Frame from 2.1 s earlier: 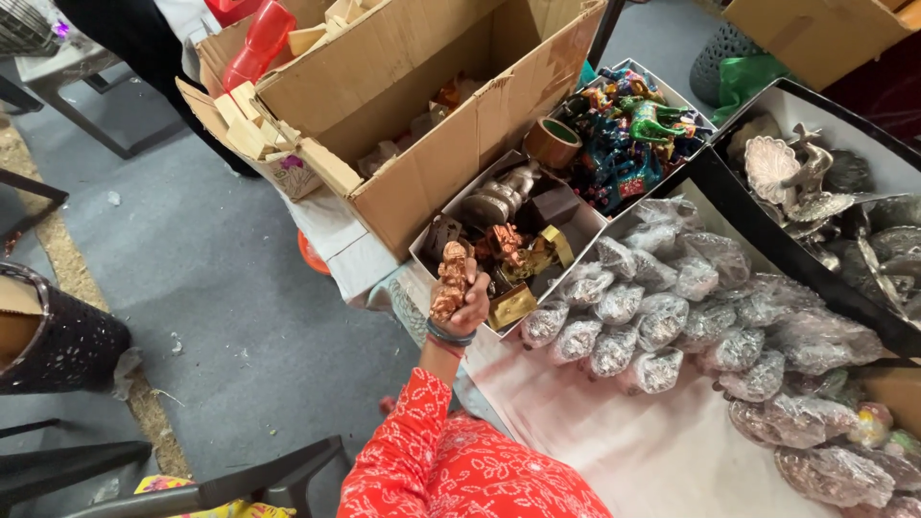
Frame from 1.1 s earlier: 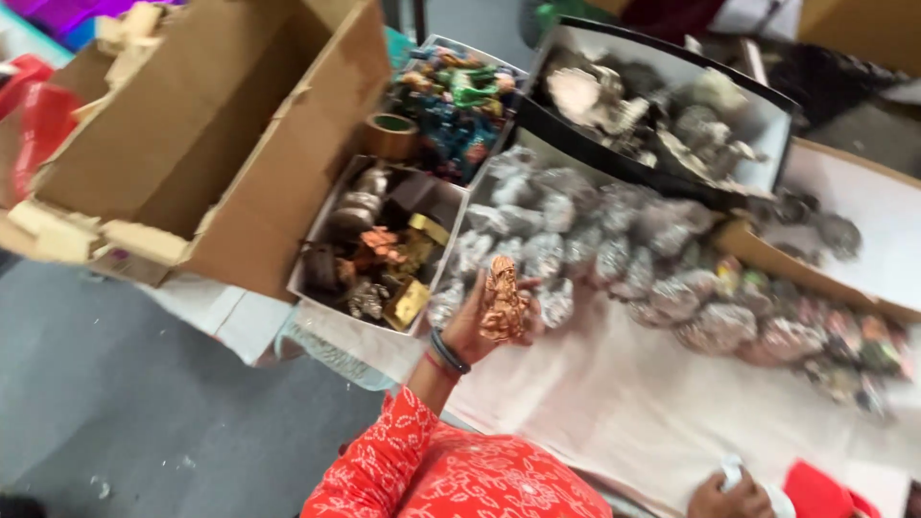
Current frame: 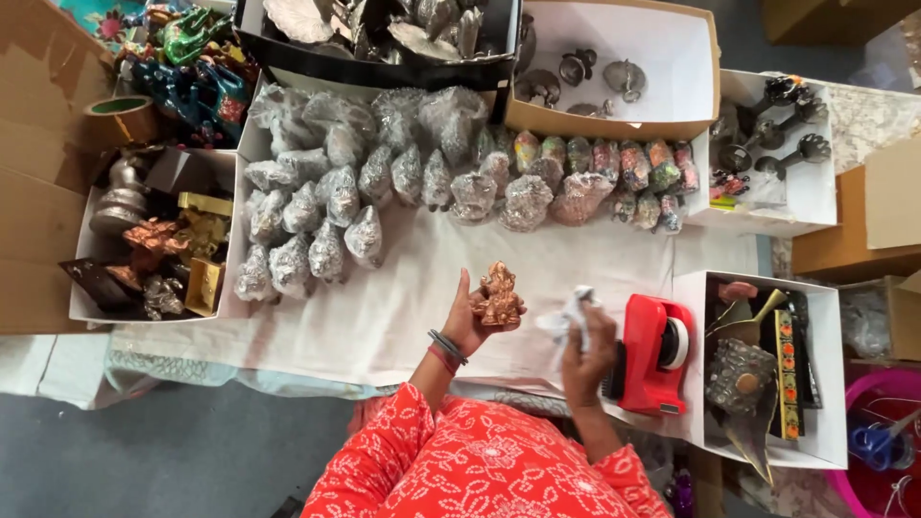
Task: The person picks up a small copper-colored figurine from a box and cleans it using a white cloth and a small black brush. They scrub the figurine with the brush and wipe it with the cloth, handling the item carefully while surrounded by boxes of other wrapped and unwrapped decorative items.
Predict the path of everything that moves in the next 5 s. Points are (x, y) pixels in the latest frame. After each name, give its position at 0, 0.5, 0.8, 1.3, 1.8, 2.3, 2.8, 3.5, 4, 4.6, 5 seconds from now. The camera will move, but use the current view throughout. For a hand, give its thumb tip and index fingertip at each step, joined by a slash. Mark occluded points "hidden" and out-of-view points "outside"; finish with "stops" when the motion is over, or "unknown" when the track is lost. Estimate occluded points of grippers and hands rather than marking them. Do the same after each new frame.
copper-colored figurine: (498, 296) (514, 244) (504, 257) (529, 263) (511, 268) (522, 272) (510, 269) (500, 259) (518, 260) (529, 260) (517, 255)
white cloth: (570, 318) (512, 269) (524, 326) (546, 270) (530, 291) (536, 246) (561, 324) (554, 308) (534, 310) (543, 312) (547, 315)
left hand: (464, 268)/(512, 280) (486, 249)/(522, 257) (458, 242)/(506, 240) (510, 254)/(535, 250) (483, 246)/(519, 246) (514, 267)/(529, 248) (473, 245)/(516, 245) (464, 242)/(492, 241) (475, 251)/(510, 244) (537, 292)/(527, 241) (524, 280)/(512, 240)
right hand: (574, 320)/(582, 303) (508, 275)/(507, 256) (524, 329)/(523, 310) (554, 261)/(554, 240) (525, 311)/(532, 284) (532, 264)/(533, 240) (566, 315)/(566, 293) (560, 295)/(554, 279) (508, 304)/(523, 278) (526, 294)/(543, 286) (528, 310)/(541, 295)

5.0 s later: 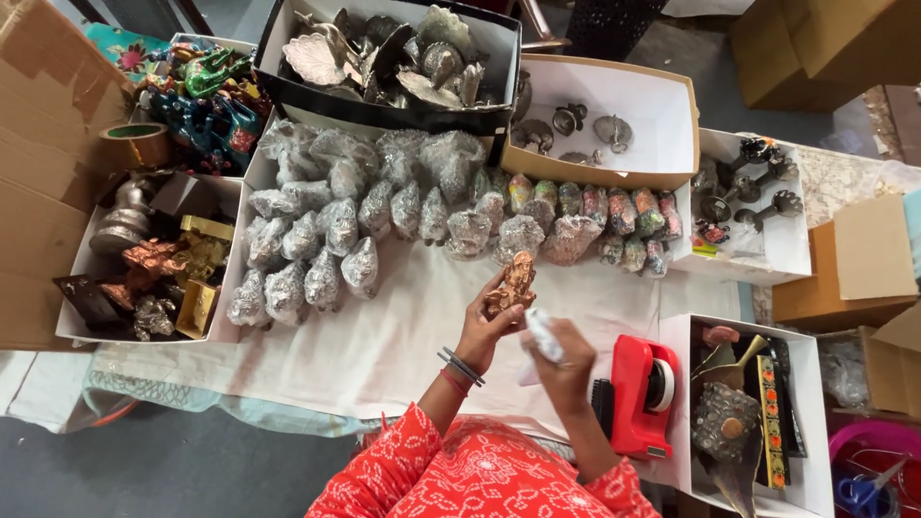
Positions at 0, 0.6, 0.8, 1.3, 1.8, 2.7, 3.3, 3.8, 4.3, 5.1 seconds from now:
copper-colored figurine: (512, 285) (510, 294) (503, 287) (512, 300) (516, 300) (530, 301) (542, 298) (534, 293) (512, 288) (522, 298)
white cloth: (541, 341) (514, 323) (557, 343) (519, 336) (526, 309) (550, 331) (556, 325) (558, 330) (528, 324) (572, 338)
left hand: (519, 308)/(507, 271) (512, 320)/(483, 262) (517, 312)/(478, 262) (514, 323)/(499, 281) (520, 325)/(518, 313) (528, 327)/(527, 305) (536, 327)/(532, 295) (535, 322)/(530, 297) (518, 312)/(488, 265) (515, 320)/(496, 274)
right hand: (522, 336)/(535, 322) (524, 340)/(520, 320) (552, 347)/(546, 317) (519, 351)/(515, 340) (531, 335)/(517, 303) (553, 319)/(547, 300) (552, 321)/(556, 307) (554, 316)/(559, 320) (523, 332)/(531, 310) (576, 340)/(576, 317)

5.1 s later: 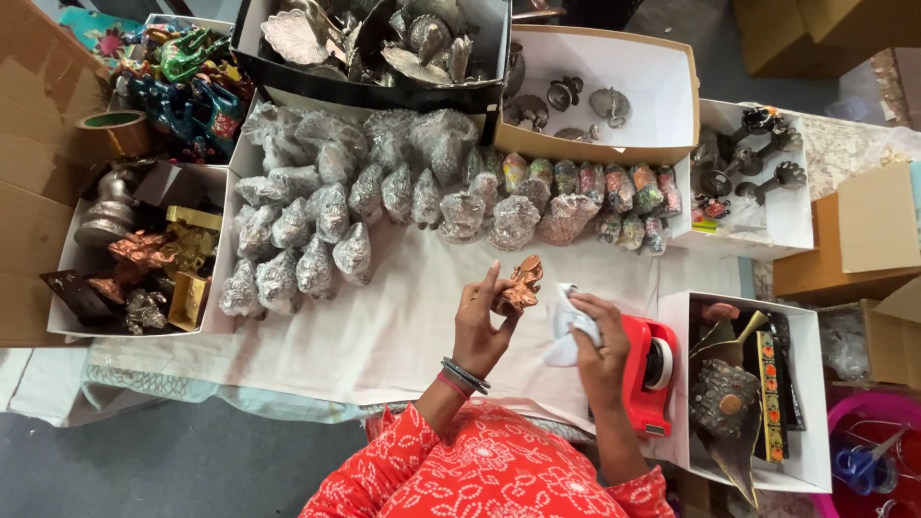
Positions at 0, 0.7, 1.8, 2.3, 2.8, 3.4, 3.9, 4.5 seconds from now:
copper-colored figurine: (521, 283) (504, 287) (496, 315) (485, 303) (489, 305) (496, 302) stops
white cloth: (571, 325) (558, 333) (540, 385) stops
small black brush: (601, 377) (601, 377) (601, 377) (601, 377) (596, 379) (514, 319) (494, 321) (512, 291)
left hand: (513, 306)/(493, 259) (492, 306)/(484, 277) (486, 334)/(491, 317) (486, 316)/(483, 304) (485, 333)/(472, 297) (483, 325)/(485, 302) stops
right hand: (575, 326)/(576, 303) (562, 332)/(560, 308) (488, 345)/(500, 324) (576, 380)/(592, 369) (584, 397)/(602, 393) (509, 342)/(531, 321) (492, 341)/(505, 317) (510, 303)/(527, 285)

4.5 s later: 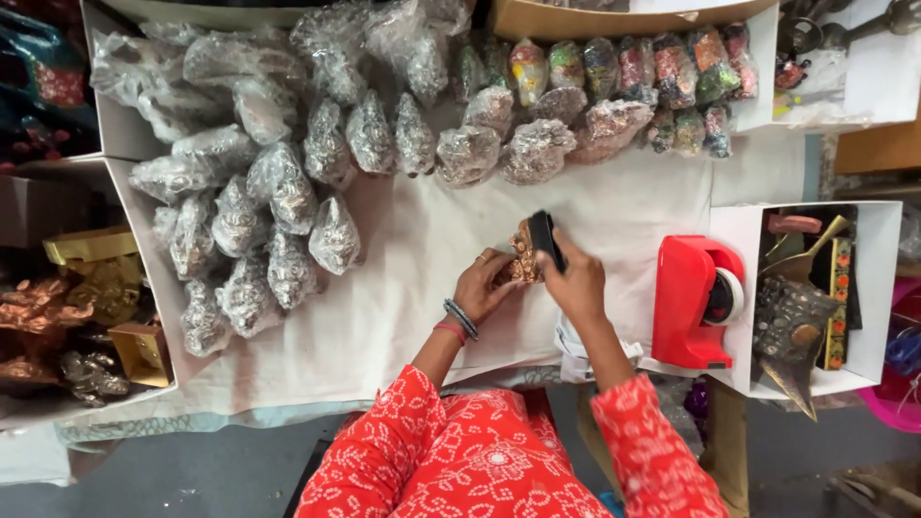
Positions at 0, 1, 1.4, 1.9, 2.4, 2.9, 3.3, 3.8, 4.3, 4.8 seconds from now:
copper-colored figurine: (525, 253) (538, 230) (542, 221) (535, 222) (545, 213) (546, 209) (546, 226) (546, 221) (549, 220) (543, 227)
small black brush: (544, 242) (571, 265) (565, 276) (552, 233) (555, 272) (537, 260) (582, 266) (588, 252) (589, 238) (587, 236)
left hand: (520, 284)/(516, 255) (528, 258)/(520, 232) (530, 245)/(519, 224) (528, 241)/(515, 225) (531, 242)/(516, 227) (531, 243)/(517, 228) (553, 251)/(531, 217) (553, 245)/(538, 223) (550, 250)/(539, 225) (557, 255)/(530, 224)
right hand: (540, 253)/(556, 224) (559, 280)/(578, 249) (557, 283)/(577, 249) (558, 236)/(561, 210) (566, 270)/(564, 243) (552, 268)/(550, 239) (584, 265)/(596, 238) (579, 255)/(587, 230) (578, 247)/(585, 219) (571, 244)/(582, 217)

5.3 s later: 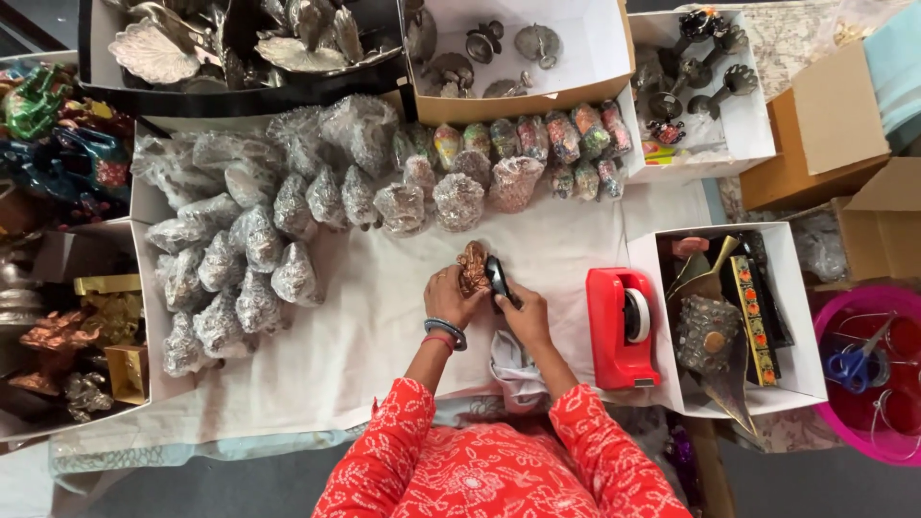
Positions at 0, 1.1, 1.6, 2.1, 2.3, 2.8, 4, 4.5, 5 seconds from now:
small black brush: (499, 281) (490, 269) (478, 295) (461, 289) (502, 258) (492, 270) (490, 276) (484, 305) (474, 303)
left hand: (487, 291)/(463, 268) (476, 305)/(455, 261) (480, 302)/(444, 259) (474, 303)/(437, 256) (481, 309)/(444, 257) (479, 306)/(451, 255) (471, 300)/(462, 273) (440, 273)/(457, 265) (433, 271)/(457, 268)
right hand: (498, 299)/(505, 278) (497, 289)/(502, 265) (488, 320)/(490, 292) (472, 312)/(473, 285) (500, 276)/(511, 253) (499, 284)/(503, 261) (502, 288)/(498, 267) (490, 323)/(500, 304) (492, 320)/(486, 297)

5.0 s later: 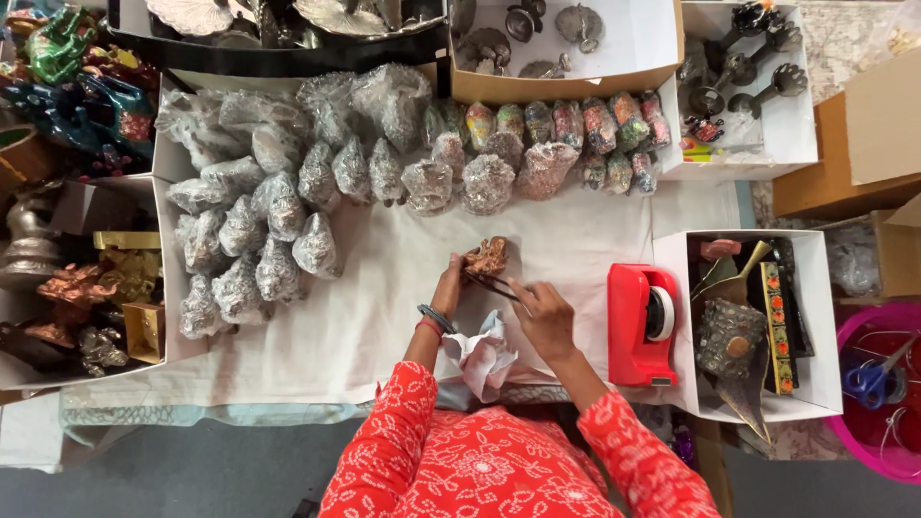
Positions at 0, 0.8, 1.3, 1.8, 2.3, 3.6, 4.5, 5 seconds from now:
copper-colored figurine: (485, 259) (487, 257) (481, 258) (479, 257) (477, 262) (515, 268) stops
small black brush: (498, 286) (514, 280) (506, 280) (501, 285) (502, 282) (550, 279) (512, 276) (530, 302)
left hand: (457, 251)/(480, 250) (469, 260)/(477, 251) (462, 267)/(467, 251) (458, 266)/(467, 251) (462, 268)/(471, 256) (518, 299)/(497, 260) (498, 292)/(496, 283) (497, 291)/(496, 284)
right hand: (515, 305)/(511, 281) (511, 298)/(521, 283) (504, 300)/(517, 280) (507, 296)/(506, 289) (503, 294)/(505, 282) (553, 292)/(565, 277) (523, 294)/(529, 273) (540, 319)/(544, 298)

